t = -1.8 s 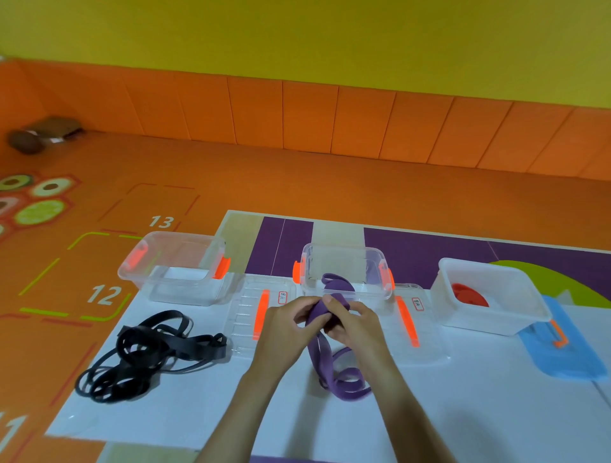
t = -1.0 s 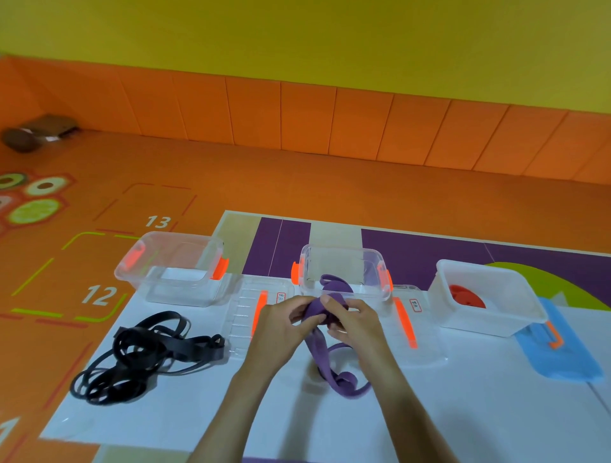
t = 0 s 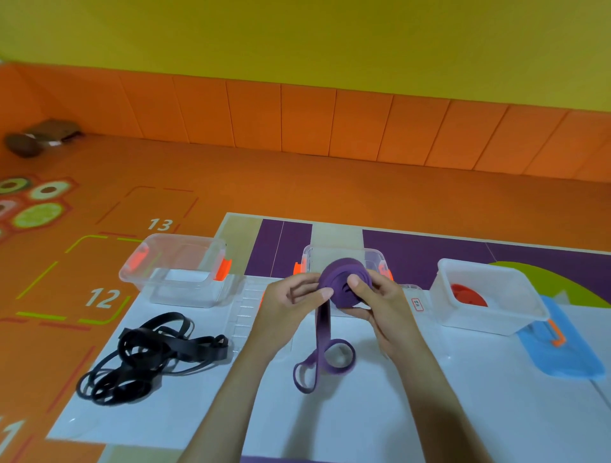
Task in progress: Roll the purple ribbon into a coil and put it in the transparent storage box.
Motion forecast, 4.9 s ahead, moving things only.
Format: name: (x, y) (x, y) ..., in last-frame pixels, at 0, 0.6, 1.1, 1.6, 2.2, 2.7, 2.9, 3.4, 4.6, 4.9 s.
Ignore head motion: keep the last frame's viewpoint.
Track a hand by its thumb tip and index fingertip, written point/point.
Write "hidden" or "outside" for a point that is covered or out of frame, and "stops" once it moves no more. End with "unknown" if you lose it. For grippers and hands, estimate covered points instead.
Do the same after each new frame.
purple ribbon: (344, 284) (348, 256) (345, 281) (343, 279) (350, 230) (367, 229) (369, 235) (376, 240) stops
left hand: (330, 288)/(331, 273) (336, 250)/(336, 235) (335, 280)/(338, 268) (332, 284)/(330, 271) (291, 365)/(288, 353) (254, 346)/(238, 357) (227, 350)/(234, 356) (239, 366)/(230, 367) (221, 345)/(229, 362) (234, 371)/(227, 378)
right hand: (349, 275)/(343, 270) (360, 241)/(355, 230) (343, 271)/(347, 265) (338, 264)/(340, 257) (358, 209)/(356, 206) (371, 208)/(373, 207) (375, 215)/(376, 214) (378, 220)/(381, 219) (381, 219)/(384, 219) (385, 217)/(387, 218)

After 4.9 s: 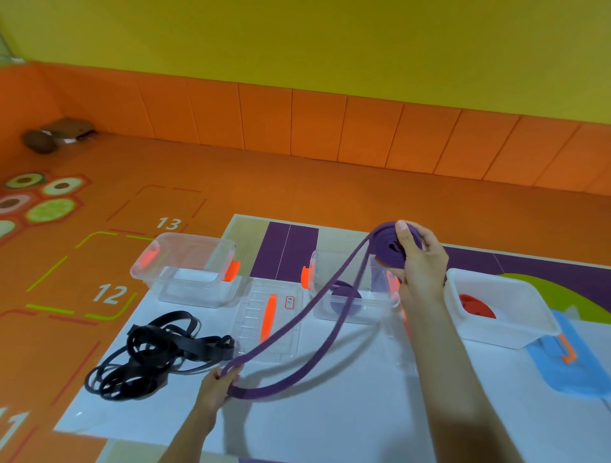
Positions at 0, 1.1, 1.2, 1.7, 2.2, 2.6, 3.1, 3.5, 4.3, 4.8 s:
purple ribbon: (391, 245) (359, 283) (359, 285) (343, 280) (342, 285) (342, 285) (344, 286) (342, 285) (341, 292) (339, 294)
left hand: (240, 372)/(233, 379) (354, 291)/(352, 271) (352, 293)/(351, 278) (347, 287)/(342, 274) (346, 290)/(346, 275) (343, 292)/(343, 276) (346, 291)/(345, 274) (342, 293)/(343, 272) (345, 297)/(344, 274) (338, 300)/(339, 274)
right hand: (398, 225)/(400, 225) (353, 276)/(357, 266) (352, 279)/(356, 263) (336, 272)/(351, 266) (352, 271)/(351, 276) (349, 270)/(344, 279) (347, 275)/(357, 271) (341, 280)/(344, 276) (349, 280)/(349, 280) (329, 294)/(344, 276)

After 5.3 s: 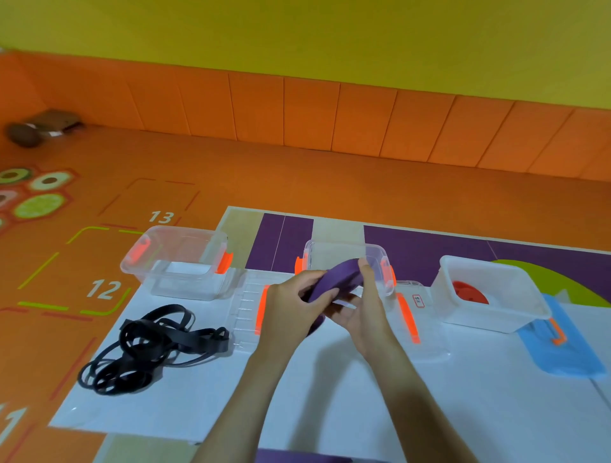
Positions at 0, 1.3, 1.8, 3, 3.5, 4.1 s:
purple ribbon: (336, 283) (328, 287) (326, 287) (322, 298) (343, 283) (347, 270)
left hand: (331, 290)/(329, 274) (309, 282)/(311, 270) (314, 290)/(309, 269) (312, 286)/(295, 276) (332, 280)/(323, 261) (342, 269)/(331, 259)
right hand: (352, 264)/(340, 276) (340, 269)/(327, 280) (341, 266)/(328, 276) (347, 293)/(341, 279) (361, 291)/(359, 280) (355, 274)/(360, 275)

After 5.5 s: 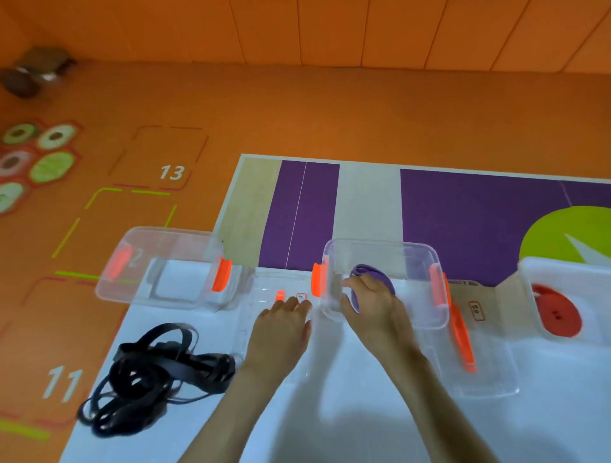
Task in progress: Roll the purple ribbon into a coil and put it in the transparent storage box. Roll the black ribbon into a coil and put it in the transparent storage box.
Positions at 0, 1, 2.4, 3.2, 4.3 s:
black ribbon: (150, 376) (155, 380) (143, 377) (138, 381) (129, 397)
left hand: (309, 314)/(309, 299) (83, 420)/(95, 394) (49, 355)/(51, 335) (59, 374)/(53, 383) outside
right hand: (347, 295)/(348, 289) (125, 420)/(140, 387) (158, 429)/(181, 386) (175, 388)/(177, 391) (139, 395)/(128, 351)

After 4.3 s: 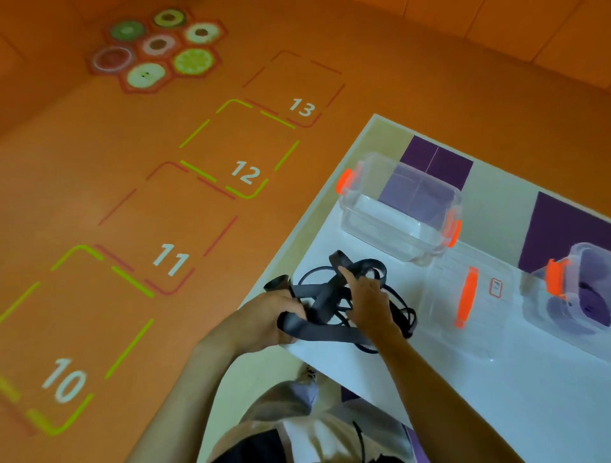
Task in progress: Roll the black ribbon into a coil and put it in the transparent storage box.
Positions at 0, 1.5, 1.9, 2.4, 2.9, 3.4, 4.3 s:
black ribbon: (329, 304) (368, 302) (359, 289) (367, 285) (371, 274) (381, 274) (379, 298)
left hand: (292, 339)/(303, 328) (365, 328)/(390, 291) (360, 288)/(358, 283) (381, 263)/(372, 260) (381, 247)/(385, 238) (392, 254)/(386, 240) (388, 206)/(396, 210)
right hand: (344, 306)/(344, 265) (415, 309)/(398, 303) (428, 315)/(415, 298) (418, 323)/(424, 319) (458, 303)/(465, 275) (474, 278)/(474, 253) (532, 265)/(554, 234)

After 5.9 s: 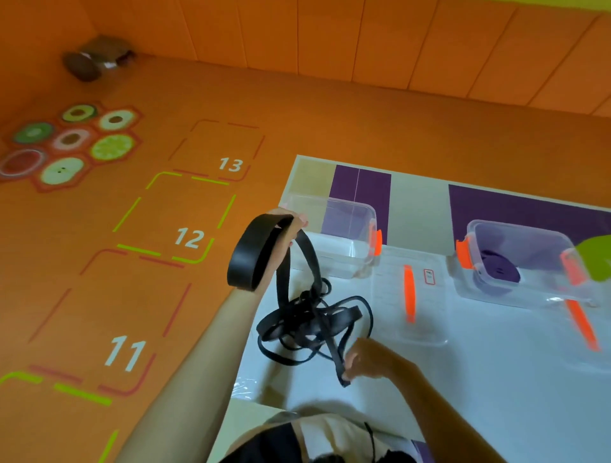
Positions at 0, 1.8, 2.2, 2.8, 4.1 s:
black ribbon: (298, 310) (291, 329) (298, 327) (328, 325) (328, 314)
right hand: (346, 377)/(352, 373) (348, 321)/(351, 321) (328, 279)/(322, 287) (364, 259)/(359, 260) (366, 248)/(368, 244)

